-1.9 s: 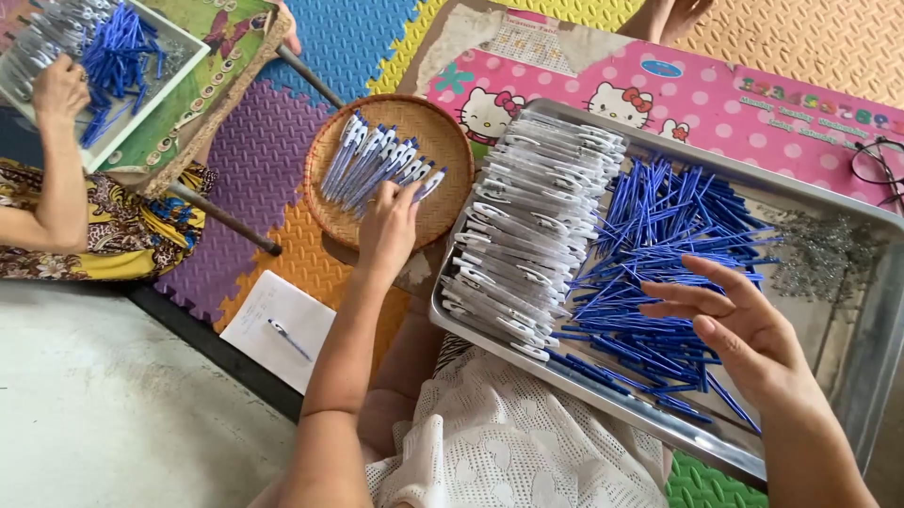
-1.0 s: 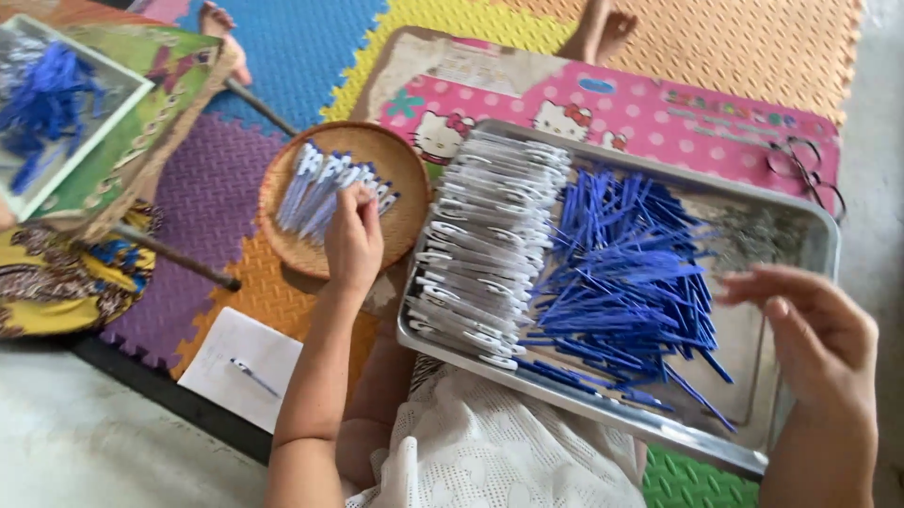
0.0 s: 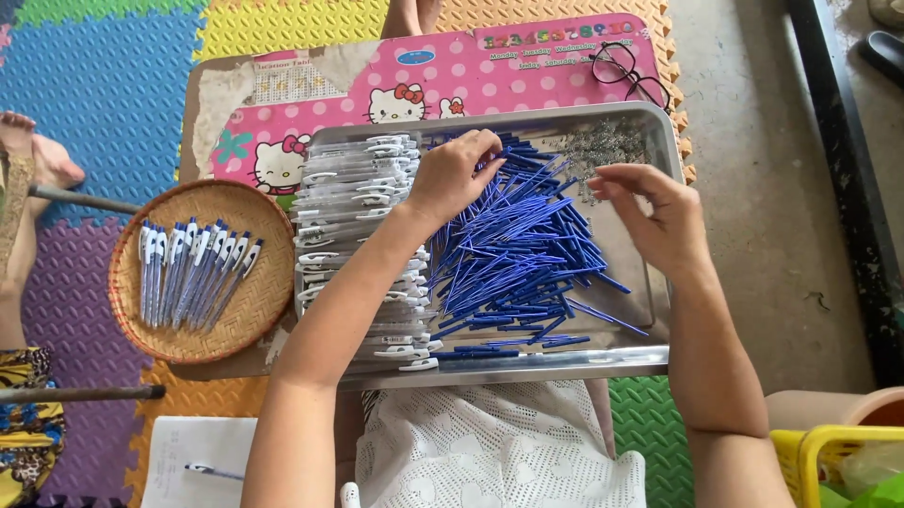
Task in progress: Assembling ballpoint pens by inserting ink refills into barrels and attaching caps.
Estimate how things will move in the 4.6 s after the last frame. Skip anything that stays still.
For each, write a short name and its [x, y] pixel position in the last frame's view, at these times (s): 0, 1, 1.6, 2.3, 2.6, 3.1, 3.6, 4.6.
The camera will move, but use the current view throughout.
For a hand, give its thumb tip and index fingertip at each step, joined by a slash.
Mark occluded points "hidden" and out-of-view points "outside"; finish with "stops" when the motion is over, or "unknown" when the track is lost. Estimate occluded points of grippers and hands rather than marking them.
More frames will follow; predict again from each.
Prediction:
blue ink refill: [487, 158] [643, 288] [697, 225] [691, 215] [698, 195] [725, 159] [708, 172] [609, 183]
small metal spring: hidden hidden hidden hidden [634, 147] [635, 149] [607, 183] [570, 198]
left hand: [500, 164]/[498, 155] [626, 202]/[631, 201] [610, 198]/[610, 203] [615, 180]/[619, 180] [622, 154]/[638, 149] [637, 148]/[638, 148] [607, 197]/[613, 162] [605, 197]/[598, 142]
right hand: [607, 187]/[597, 169] [670, 327]/[661, 329] [725, 228]/[717, 217] [723, 214]/[717, 203] [727, 199]/[726, 188] [758, 171]/[751, 153] [751, 171]/[736, 162] [633, 175]/[613, 172]

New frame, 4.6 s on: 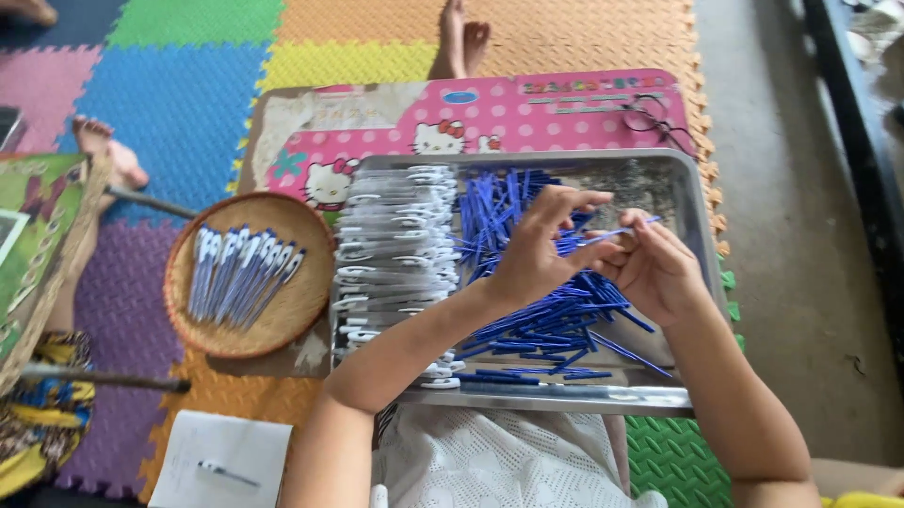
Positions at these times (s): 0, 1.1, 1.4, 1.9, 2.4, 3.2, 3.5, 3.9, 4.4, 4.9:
blue ink refill: [621, 231] [617, 278] [587, 286] [567, 331] hidden hidden hidden hidden hidden hidden
clear pen barrel with white clip: hidden [446, 266] [467, 277] [489, 375] [466, 388] [476, 401] [449, 366] [474, 346] [499, 364] [503, 364]
dark blue pen plunger: hidden hidden hidden hidden hidden hidden [555, 311] [517, 325] [548, 293] [545, 300]
left hand: [615, 244]/[610, 196] [442, 268]/[455, 255] [460, 280]/[474, 272] [488, 384]/[502, 364] [470, 403]/[477, 377] [474, 410]/[489, 391] [450, 371]/[458, 347] [473, 349]/[478, 323] [493, 362]/[512, 335] [500, 368]/[517, 335]
right hand: [644, 226]/[625, 222] [620, 280]/[601, 274] [605, 284]/[577, 285] [565, 336]/[543, 328] [487, 404]/[459, 372] [606, 274]/[600, 269] [535, 321]/[521, 313] [516, 331]/[508, 327] [558, 281]/[546, 279] [547, 291]/[535, 290]

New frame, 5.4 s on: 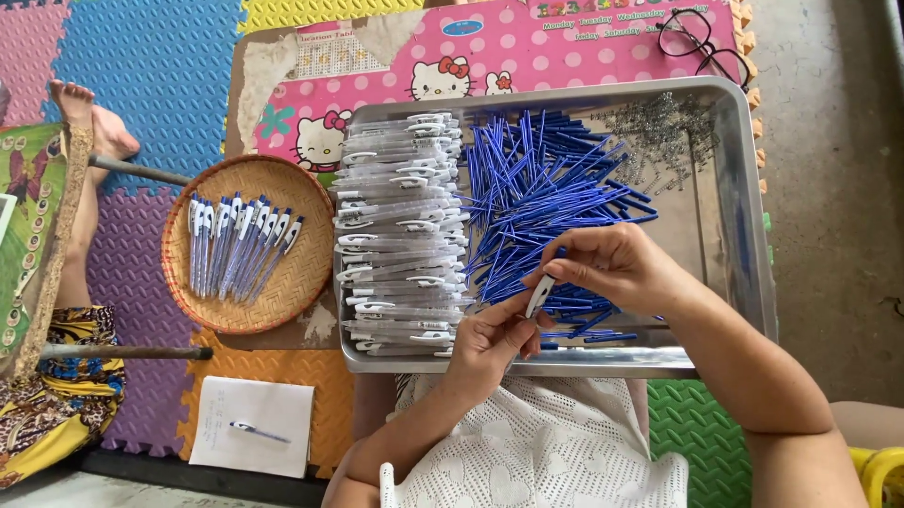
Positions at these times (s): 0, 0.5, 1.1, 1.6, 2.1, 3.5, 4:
clear pen barrel with white clip: [528, 316] [529, 323] [529, 334] [531, 336] [526, 337] [551, 303] [554, 292]
dark blue pen plunger: [558, 258] [555, 257] [551, 280] [554, 285] [550, 285] hidden hidden
left hand: [529, 329]/[539, 296] [533, 325]/[549, 293] [533, 340]/[550, 307] [537, 344]/[554, 309] [530, 347]/[547, 309] [555, 316]/[568, 300] [544, 324]/[555, 288]
right hand: [546, 267]/[533, 273] [559, 252]/[537, 248] [555, 264]/[532, 272] [564, 269]/[545, 274] [557, 291]/[529, 272] [572, 245]/[531, 315] [547, 296]/[553, 328]

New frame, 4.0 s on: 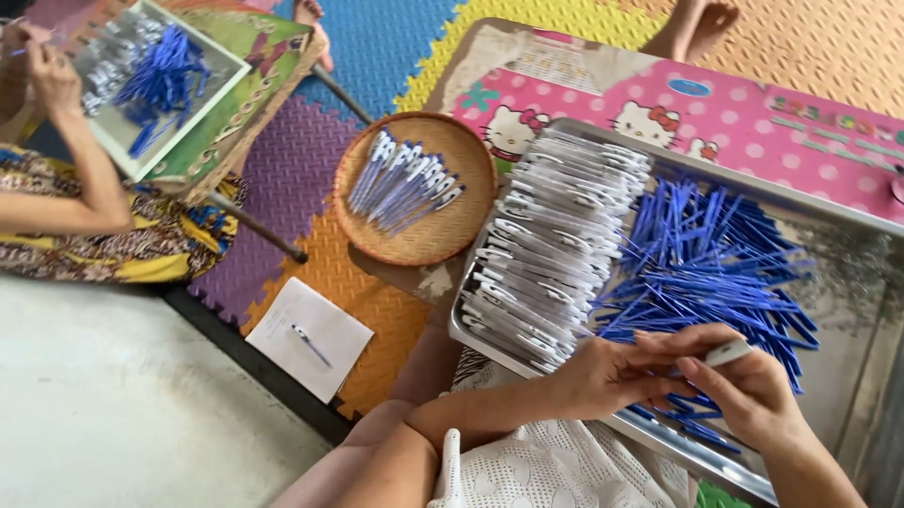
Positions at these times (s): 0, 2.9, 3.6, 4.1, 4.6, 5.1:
blue ink refill: hidden [759, 273] outside [827, 318] [864, 332] [867, 336]
small metal spring: hidden hidden hidden hidden [808, 310] [755, 299]
right hand: [689, 365]/[680, 397] [759, 279]/[760, 269] outside [851, 311]/[851, 312] [805, 315]/[816, 297] [758, 359]/[706, 340]

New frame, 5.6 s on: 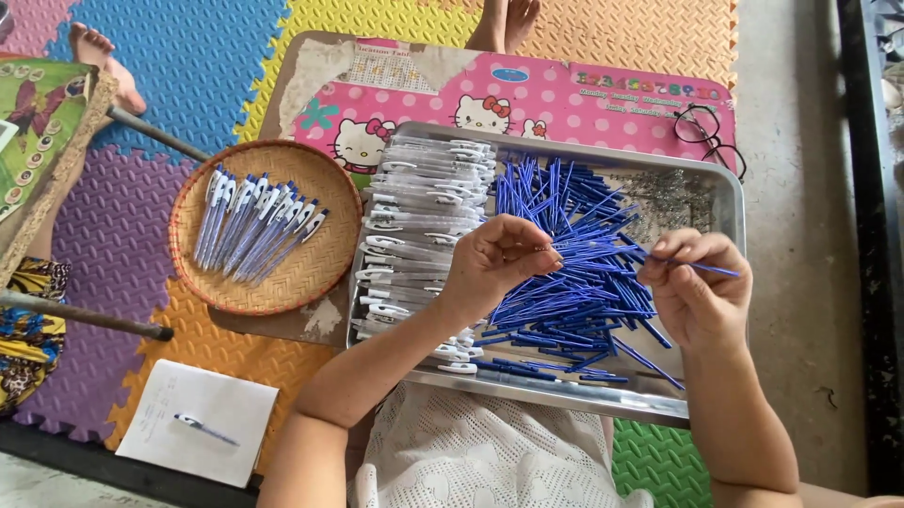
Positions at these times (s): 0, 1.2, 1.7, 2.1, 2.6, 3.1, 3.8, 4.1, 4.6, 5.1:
blue ink refill: [684, 262] [628, 259] [598, 238] [671, 209] [671, 207] [676, 208] [656, 216] [655, 214] [643, 214] [638, 226]
small metal spring: [557, 255] [559, 252] [558, 243] [631, 202] [630, 200] [635, 201] hidden hidden hidden hidden
left hand: [548, 264]/[545, 244] [531, 255]/[537, 247] [543, 265]/[541, 226] [524, 267]/[539, 258] [530, 284]/[524, 273] [443, 210]/[438, 191] [449, 206]/[446, 189] [448, 198]/[445, 189] [451, 208]/[448, 188] [453, 208]/[449, 192]
right hand: [676, 274]/[680, 259] [628, 262]/[630, 255] [617, 236]/[597, 228] [684, 210]/[668, 199] [685, 208]/[667, 199] [686, 207]/[669, 200] [664, 213]/[647, 205] [659, 213]/[642, 204] [651, 213]/[633, 205] [808, 235]/[776, 223]

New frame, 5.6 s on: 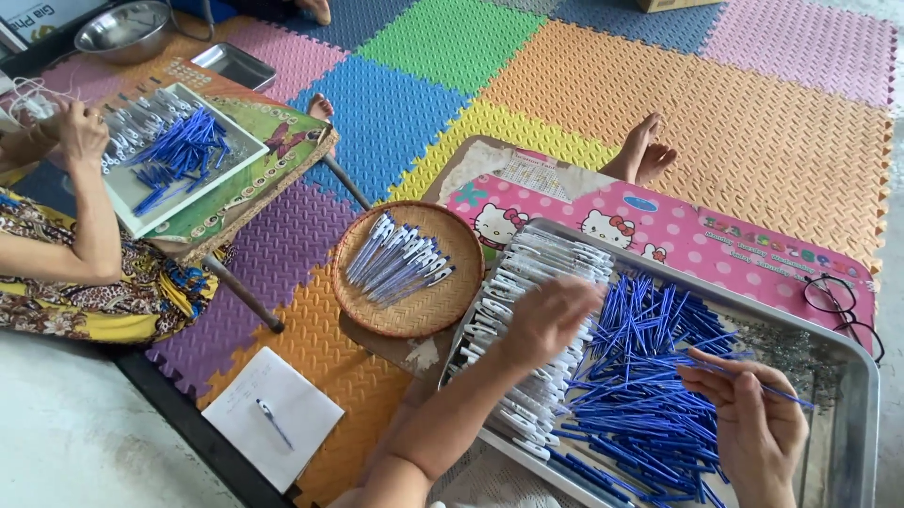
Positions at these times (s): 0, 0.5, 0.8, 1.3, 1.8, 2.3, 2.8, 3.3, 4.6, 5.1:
clear pen barrel with white clip: [572, 299] [631, 371] [625, 376] [640, 405] [621, 365] [620, 362] [639, 375] [654, 421] stops
dark blue pen plunger: hidden hidden hidden hidden hidden [747, 417] [703, 415] [764, 415] [711, 403] [700, 398]
left hand: [596, 303]/[600, 294] [662, 387]/[677, 365] [658, 391]/[667, 367] [658, 409]/[686, 388] [629, 342]/[657, 329] [618, 328]/[654, 339] [660, 407]/[669, 400] [669, 434]/[695, 429] [670, 440]/[694, 438] [668, 439]/[692, 437]
right hand: [746, 376]/[723, 366] [751, 379]/[731, 369] [738, 377]/[714, 372] [713, 383]/[777, 335] [767, 366]/[759, 352] [747, 425]/[747, 415] [700, 422]/[695, 409] [793, 413]/[775, 403] [722, 405]/[712, 388] [712, 410]/[702, 391]

